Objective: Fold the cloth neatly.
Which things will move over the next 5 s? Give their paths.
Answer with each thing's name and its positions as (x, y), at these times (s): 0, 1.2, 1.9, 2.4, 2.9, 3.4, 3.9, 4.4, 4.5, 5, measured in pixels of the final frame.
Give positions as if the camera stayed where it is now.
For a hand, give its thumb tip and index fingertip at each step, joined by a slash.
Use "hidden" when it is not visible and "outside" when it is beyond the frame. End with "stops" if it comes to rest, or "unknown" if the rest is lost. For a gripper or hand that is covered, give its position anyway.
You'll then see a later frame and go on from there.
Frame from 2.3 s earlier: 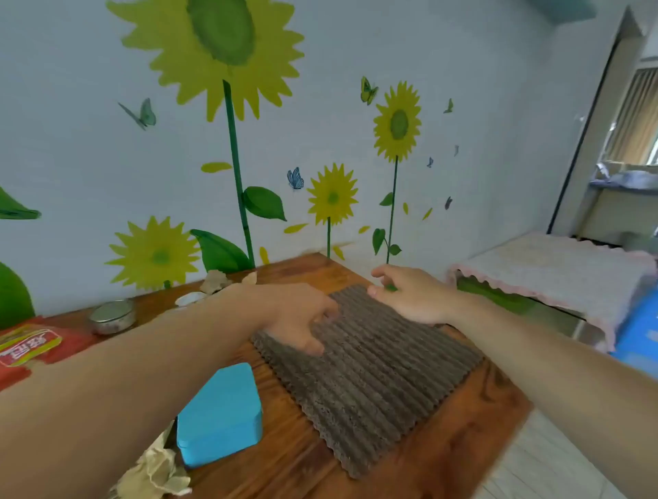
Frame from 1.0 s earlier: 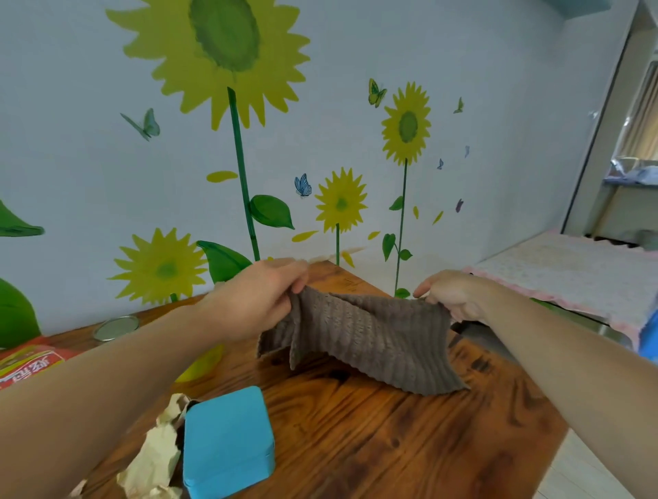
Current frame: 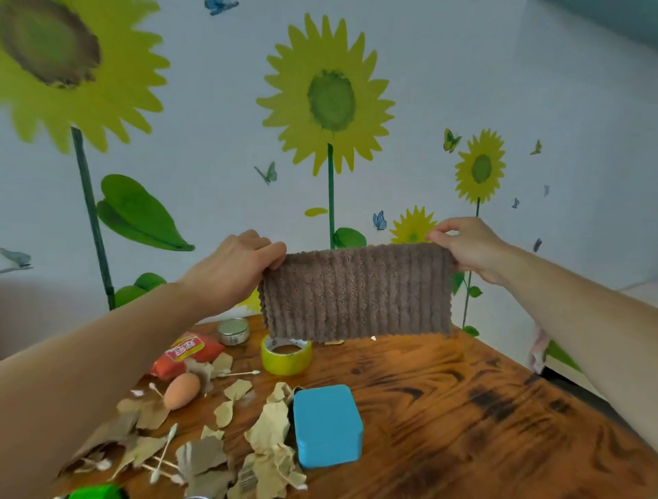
brown ribbed cloth: (358, 292) (183, 297) (183, 333) (215, 307) (202, 328) (216, 368) (225, 380) (199, 376) (225, 353) (283, 294)
left hand: (242, 268)/(266, 266) (67, 237)/(68, 268) (158, 249)/(184, 264) (178, 290)/(191, 294) (168, 269)/(158, 279) (189, 392)/(195, 332) (191, 376)/(202, 349) (171, 419)/(207, 361) (206, 398)/(243, 340) (294, 334)/(278, 281)
right hand: (429, 233)/(426, 236) (278, 235)/(280, 239) (184, 282)/(184, 272) (243, 266)/(224, 248) (248, 279)/(251, 274) (258, 340)/(246, 313) (264, 350)/(265, 319) (219, 300)/(239, 286) (246, 276)/(257, 286) (297, 273)/(290, 287)

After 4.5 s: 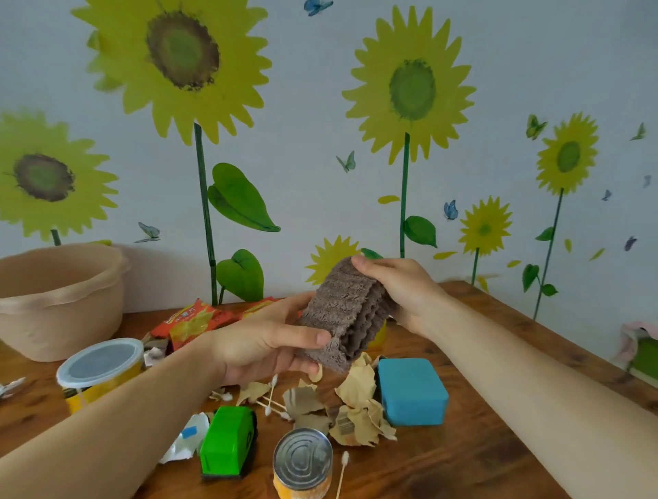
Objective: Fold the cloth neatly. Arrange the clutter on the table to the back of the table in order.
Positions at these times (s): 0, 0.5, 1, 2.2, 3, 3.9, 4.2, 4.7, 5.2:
brown ribbed cloth: (343, 313) (373, 275) (392, 264) (386, 303) (380, 300) (434, 300) (439, 311) (397, 316) (366, 318)
yellow tape roll: (376, 335) (376, 335) (376, 335) (358, 325) (349, 336) (387, 291) (387, 292) (383, 287) (383, 287)
left hand: (328, 348)/(345, 306) (381, 309)/(364, 260) (362, 299)/(362, 279) (357, 304)/(355, 276) (357, 343)/(368, 295) (398, 295)/(386, 264) (397, 297)/(386, 266) (358, 279)/(352, 259) (321, 308)/(317, 286)
right hand: (347, 251)/(349, 263) (380, 254)/(371, 267) (386, 255)/(396, 241) (368, 288)/(379, 293) (368, 281)/(375, 270) (421, 280)/(425, 278) (424, 293)/(429, 291) (380, 302)/(386, 307) (348, 302)/(360, 310)

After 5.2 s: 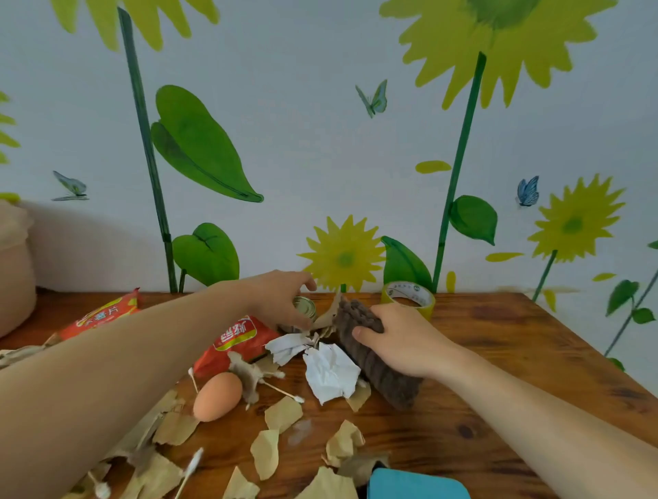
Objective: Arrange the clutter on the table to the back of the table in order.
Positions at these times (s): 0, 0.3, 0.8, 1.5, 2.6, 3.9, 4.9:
brown ribbed cloth: (374, 355) (386, 322) (330, 330) (395, 341) (399, 351) (440, 342) (437, 369)
small greenish tin: (301, 310) (299, 309) (277, 269) hidden (364, 302) stops
blue box: (416, 487) (416, 487) (416, 487) (416, 487) (416, 487) (428, 450) (330, 311)
crumpled white paper with dark blue patch: (331, 371) (331, 371) (343, 388) (261, 435) stops
small crumpled white paper: (288, 347) (288, 347) (307, 373) (239, 417) stops
left hand: (312, 322)/(315, 286) (302, 317)/(312, 275) (286, 275)/(289, 234) (362, 299)/(364, 273) (360, 301)/(357, 278) (425, 489)/(416, 418) (329, 323)/(339, 294)
right hand: (351, 325)/(368, 340) (365, 294)/(380, 309) (324, 311)/(325, 294) (379, 319)/(386, 324) (369, 323)/(379, 308) (414, 355)/(419, 354) (417, 336)/(422, 313)

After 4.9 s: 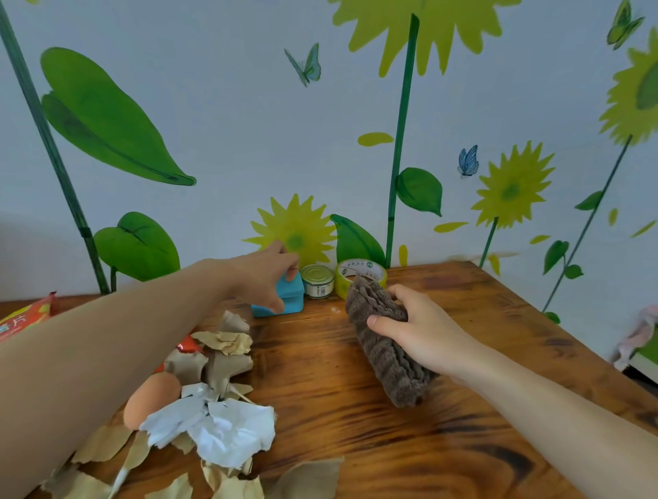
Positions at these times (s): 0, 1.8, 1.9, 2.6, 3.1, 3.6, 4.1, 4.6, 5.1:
brown ribbed cloth: (387, 342) (255, 429) (256, 429) (327, 375) (343, 390) (302, 373) (253, 367) (199, 390) (251, 368)
orange can with silver lid: hidden hidden hidden (243, 348) (277, 262) (273, 270) stops
red snack bag: (185, 346) (185, 346) (185, 346) (185, 346) (185, 346) (185, 346) (154, 321) (129, 256) (208, 262)
crumpled white paper with dark blue patch: (232, 431) (232, 431) (232, 431) (232, 431) (232, 431) (232, 431) (232, 431) (144, 478) (136, 477)
pile of brown paper scraps: (200, 453) (200, 453) (200, 453) (200, 453) (200, 453) (200, 453) (200, 453) (74, 468) (102, 485)
right hand: (365, 311)/(371, 288) (201, 405)/(251, 337) (198, 409)/(252, 337) (291, 344)/(307, 316) (307, 356)/(319, 333) (277, 335)/(290, 323) (227, 336)/(229, 333) (158, 364)/(179, 350) (234, 328)/(238, 320)

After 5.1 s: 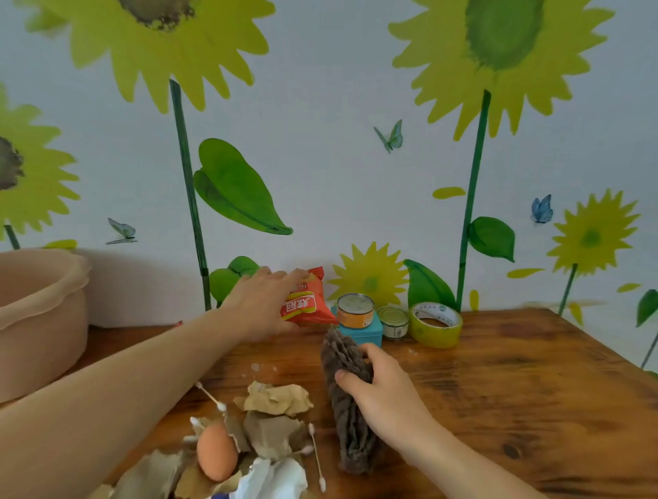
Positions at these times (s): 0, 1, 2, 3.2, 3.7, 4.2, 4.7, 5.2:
brown ribbed cloth: (350, 401) (369, 396) (317, 386) (335, 444) (339, 423) (337, 418) (319, 422) (318, 421)
red snack bag: (302, 300) (304, 328) stops
green toy bin: outside outside outside outside outside (179, 454) (252, 322) (260, 316)
left hand: (305, 326)/(309, 268) (313, 333)/(302, 264) (213, 367)/(222, 339) outside unknown
right hand: (334, 362)/(337, 355) (353, 361)/(358, 355) (295, 356)/(301, 348) (306, 407)/(321, 391) (319, 388)/(330, 377) (321, 384)/(329, 374) (308, 388)/(312, 383) (309, 386)/(312, 384)

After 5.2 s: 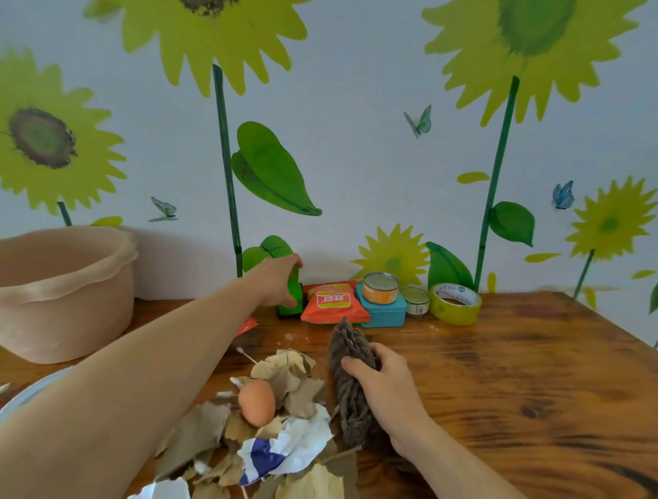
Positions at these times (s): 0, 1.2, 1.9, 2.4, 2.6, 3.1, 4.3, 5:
brown ribbed cloth: (352, 383) outside outside outside outside (342, 448) (387, 392) (292, 394)
green toy bin: (290, 292) (274, 310) stops
brown egg: (257, 401) (257, 376) (245, 345) (263, 332) (267, 320) (294, 281) hidden (269, 287)
red snack bag: (247, 325) (247, 325) (247, 325) (247, 325) (247, 325) (247, 325) (247, 325) (212, 335)
crumpled white paper with dark blue patch: (287, 444) (287, 444) (287, 444) (250, 470) (242, 426) (240, 433) stops
pile of brown paper scraps: (267, 432) (267, 432) (267, 432) (243, 450) (236, 421) (224, 441) stops
left hand: (297, 308)/(301, 267) (259, 396)/(280, 362) (249, 362)/(264, 321) (267, 348)/(280, 312) (270, 335)/(282, 302) (297, 289)/(298, 268) (279, 302)/(280, 280) (226, 359)/(233, 297)
right hand: (344, 352)/(345, 350) (377, 460)/(388, 438) outside outside (277, 498)/(252, 470) (332, 400)/(306, 386) (364, 354)/(377, 338) (262, 363)/(277, 340)

